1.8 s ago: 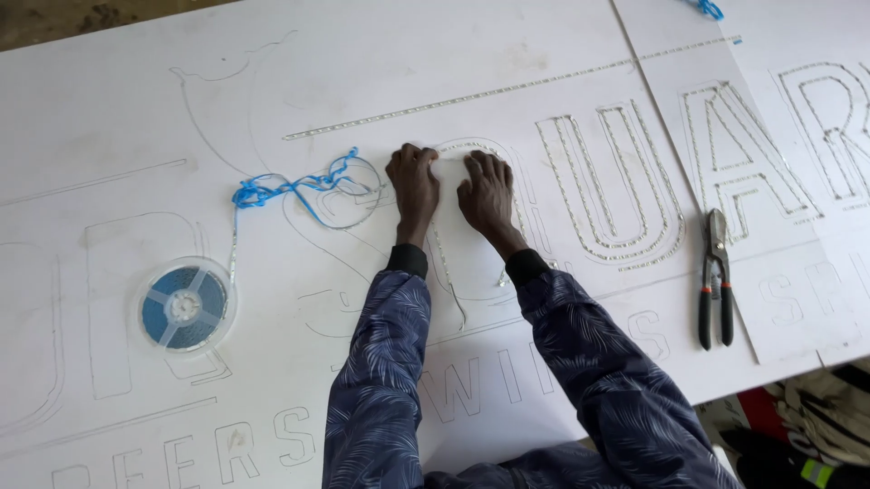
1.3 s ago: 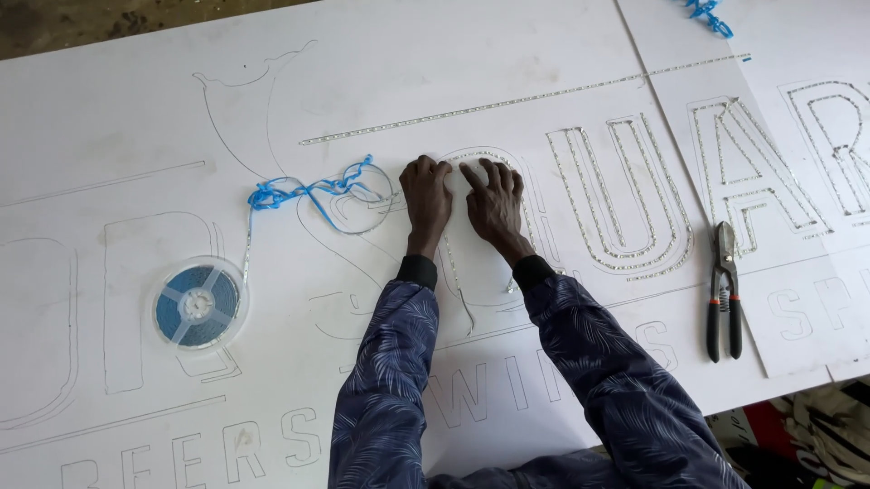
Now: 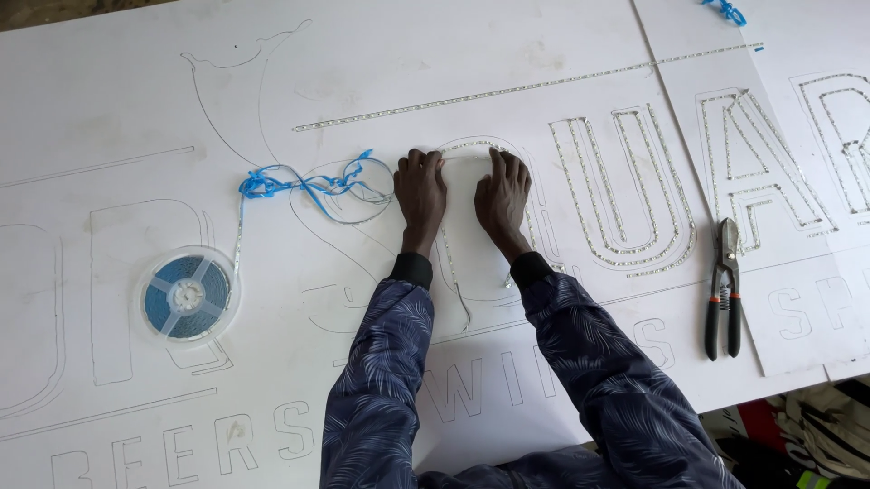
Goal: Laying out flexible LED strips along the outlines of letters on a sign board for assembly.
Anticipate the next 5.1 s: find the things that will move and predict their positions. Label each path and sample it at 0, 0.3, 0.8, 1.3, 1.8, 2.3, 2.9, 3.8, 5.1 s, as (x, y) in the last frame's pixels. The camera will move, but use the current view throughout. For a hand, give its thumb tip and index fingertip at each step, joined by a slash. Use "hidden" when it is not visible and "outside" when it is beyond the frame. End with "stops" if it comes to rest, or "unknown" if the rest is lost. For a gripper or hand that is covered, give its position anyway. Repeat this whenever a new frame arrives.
unwound flexible LED strip: (462, 158) (460, 159) (464, 159) (466, 156) (462, 158) (461, 158) (459, 159) (448, 165) (451, 181)
tangled blue backing tape: (302, 183) (302, 183) (302, 183) (302, 183) (302, 183) (302, 183) (302, 183) (302, 183) (331, 205)
left hand: (440, 159)/(440, 159) (440, 161)/(441, 161) (443, 150)/(438, 154) (443, 154)/(440, 158) (441, 164)/(445, 162) (441, 169)/(450, 164) (445, 171)/(451, 169) (431, 183)/(438, 175) (449, 203)/(450, 191)
right hand: (488, 179)/(490, 151) (475, 177)/(477, 157) (482, 178)/(487, 159) (483, 178)/(488, 157) (483, 180)/(478, 157) (479, 179)/(473, 159) (463, 176)/(463, 159) (465, 177)/(459, 163) (466, 180)/(453, 163)

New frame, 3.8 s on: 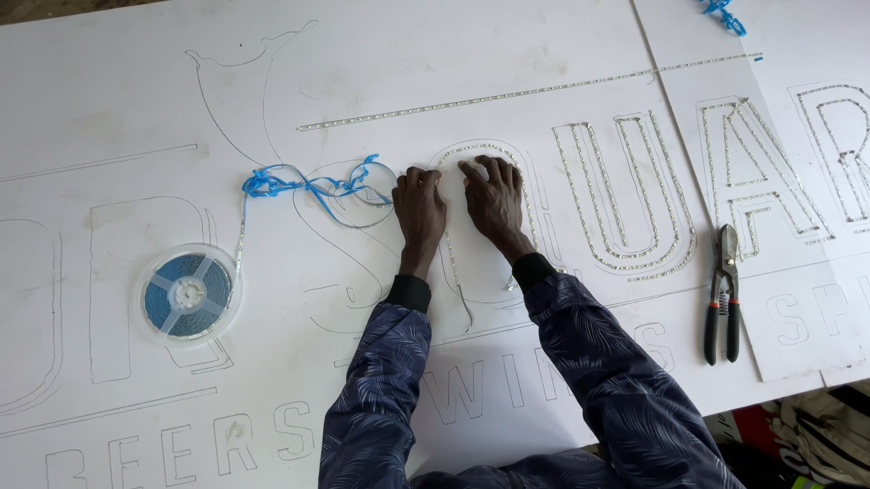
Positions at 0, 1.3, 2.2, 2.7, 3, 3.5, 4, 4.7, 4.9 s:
unwound flexible LED strip: (450, 167) (452, 183) (455, 198) (460, 206) (469, 220) (462, 230) (456, 194) (456, 213) (457, 215)
tangled blue backing tape: (307, 185) (333, 204) (353, 216) (364, 227) (374, 251) (363, 243) (368, 237) (411, 263) (413, 261)
left hand: (432, 185)/(440, 177) (450, 205)/(451, 193) (458, 216)/(458, 197) (463, 232)/(461, 214) (481, 251)/(474, 231) (464, 248)/(474, 248) (451, 165)/(450, 161) (454, 185)/(456, 179) (454, 184)/(456, 178)
right hand: (466, 179)/(461, 165) (467, 182)/(454, 165) (453, 175)/(456, 164) (453, 175)/(457, 164) (453, 171)/(457, 159) (465, 226)/(469, 201) (460, 227)/(464, 205) (455, 250)/(459, 233) (468, 262)/(464, 245)

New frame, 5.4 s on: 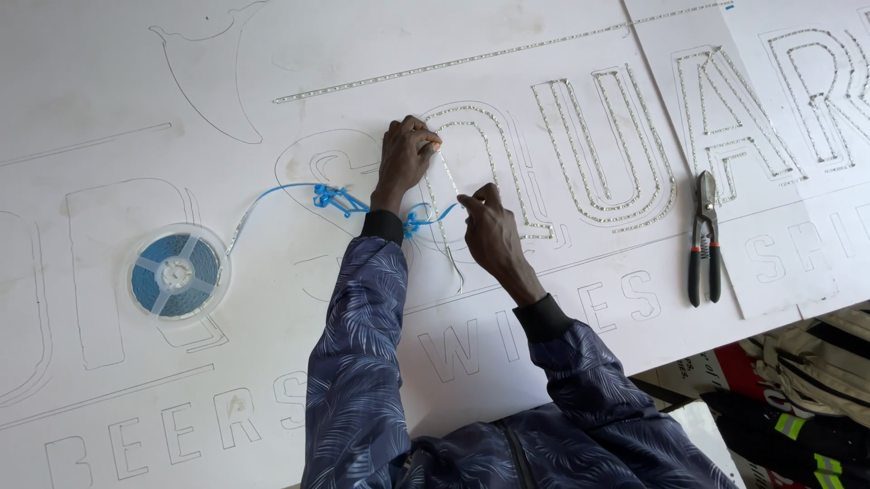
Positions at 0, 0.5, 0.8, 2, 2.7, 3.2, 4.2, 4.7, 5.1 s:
unwound flexible LED strip: (449, 174) (446, 182) (446, 182) (464, 245) (469, 250) (468, 232) (474, 270) stops
tangled blue backing tape: (412, 221) (411, 219) (412, 218) (378, 277) (425, 291) (433, 272) (441, 298) (431, 297) (433, 305)
left hand: (437, 143)/(440, 143) (437, 146)/(440, 144) (437, 149)/(440, 144) (469, 266)/(460, 237) (445, 231)/(451, 221) (461, 213)/(456, 197) (474, 256)/(470, 238) (469, 261)/(470, 263) (474, 262)/(471, 262)
right hand: (474, 216)/(458, 199) (470, 225)/(453, 214) (466, 224)/(452, 214) (470, 253)/(468, 255) (483, 269)/(506, 291) (480, 258)/(475, 242) (480, 291)/(478, 285) (473, 296)/(474, 297) (467, 288)/(482, 275)

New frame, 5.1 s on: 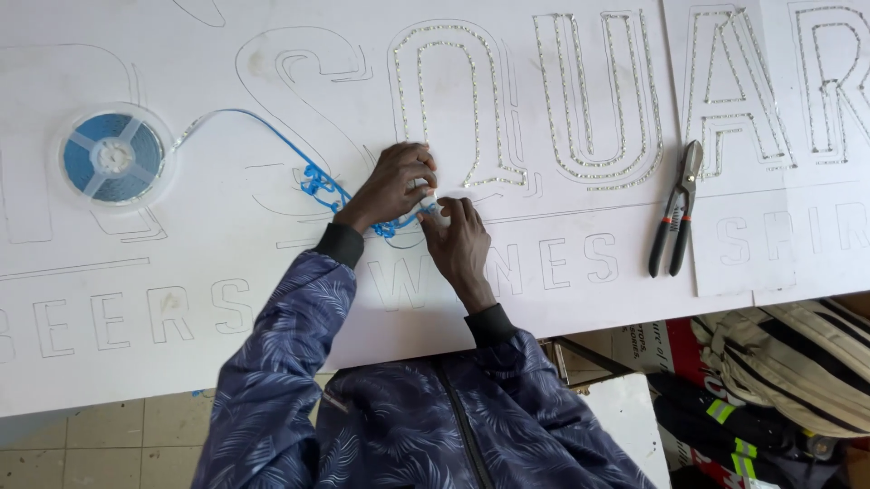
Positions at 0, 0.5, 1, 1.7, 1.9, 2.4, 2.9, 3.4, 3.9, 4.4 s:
unwound flexible LED strip: (432, 201) (436, 200) (434, 208) (437, 192) (440, 193) (447, 192) (466, 191) (468, 192) (461, 190) (456, 192)
tangled blue backing tape: (385, 228) (389, 225) (384, 228) (348, 205) (348, 207) (347, 209) (410, 224) (409, 231) (402, 240) (402, 240)
left hand: (435, 191)/(432, 190) (434, 188)/(438, 188) (436, 195)/(433, 192) (436, 186)/(432, 186) (437, 186)/(432, 187) (436, 188)/(433, 187) (436, 188)/(433, 187) (442, 187)/(435, 183) (448, 191)/(442, 185) (453, 189)/(453, 186)
right hand: (421, 214)/(439, 203) (450, 224)/(443, 215) (445, 252)/(431, 241) (447, 198)/(454, 182) (452, 200)/(454, 197) (461, 205)/(459, 198) (536, 197)/(530, 196) (493, 207)/(493, 193) (475, 203)/(473, 192) (462, 211)/(458, 200)

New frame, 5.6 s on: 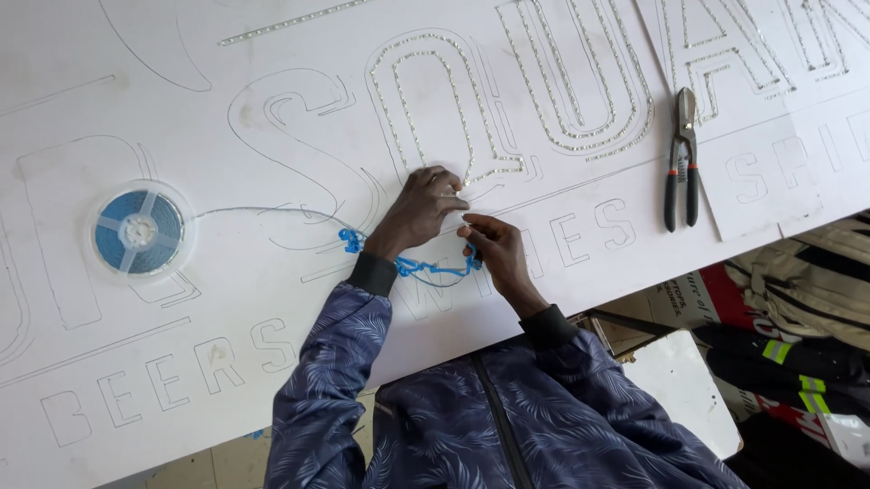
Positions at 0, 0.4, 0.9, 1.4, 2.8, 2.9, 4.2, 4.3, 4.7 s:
LED strip reel: (139, 231) (139, 231) (139, 231) (139, 231) (157, 221) (182, 218) (276, 224) stops
unwound flexible LED strip: (462, 212) (470, 213) (471, 196) (463, 194) (369, 215) (357, 219) (423, 208) (421, 199) (397, 146)
tangled blue backing tape: (415, 265) (414, 256) (382, 255) (377, 256) (430, 243) stops
left hand: (454, 208)/(465, 211) (460, 208)/(461, 211) (461, 205)/(459, 199) (456, 215)/(452, 198) (350, 211)/(342, 198) (323, 223)/(301, 210) (340, 248)/(293, 228) (323, 244)/(287, 233) (316, 247)/(311, 256)
right hand: (462, 227)/(464, 218) (477, 220)/(474, 205) (484, 202)/(483, 199) (482, 202)/(482, 199) (570, 187)/(570, 172) (491, 214)/(483, 203) (452, 208)/(444, 209) (438, 232)/(435, 234) (355, 258)/(343, 232)

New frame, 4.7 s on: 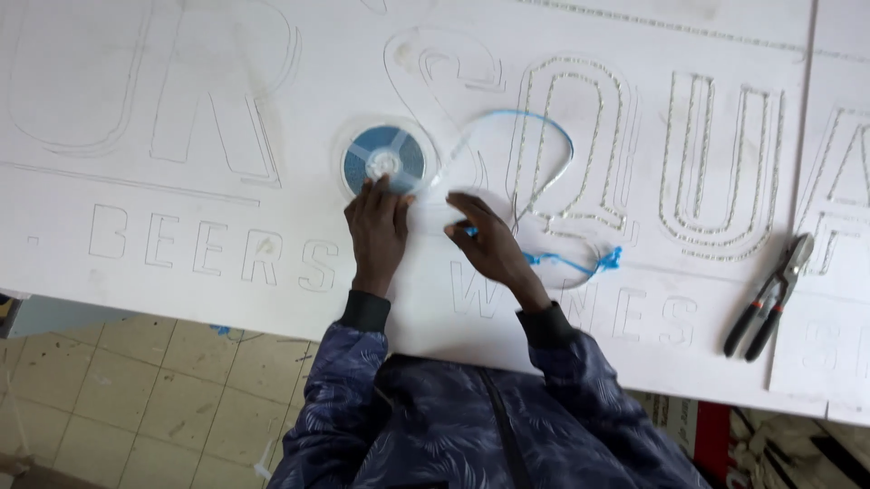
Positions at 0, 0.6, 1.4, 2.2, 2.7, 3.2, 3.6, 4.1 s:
LED strip reel: (383, 163) (409, 173) (488, 208) (481, 200) (487, 208) (459, 220) (479, 324) (532, 273)
unwound flexible LED strip: (557, 143) (557, 143) (594, 154) (596, 168) (622, 175) (659, 195) (674, 259) (688, 210)
left hand: (414, 198)/(402, 203) (436, 214)/(420, 220) (496, 262)/(470, 259) (493, 240)/(477, 204) (468, 211)/(452, 188) (445, 212)/(426, 192) (496, 291)/(505, 258) (536, 251)/(543, 224)
right hand: (450, 227)/(448, 198) (466, 211)/(465, 187) (534, 217)/(526, 208) (566, 241)/(576, 241) (585, 264)/(636, 219) (601, 272)/(578, 265) (852, 278)/(821, 243) (539, 248)/(542, 219)

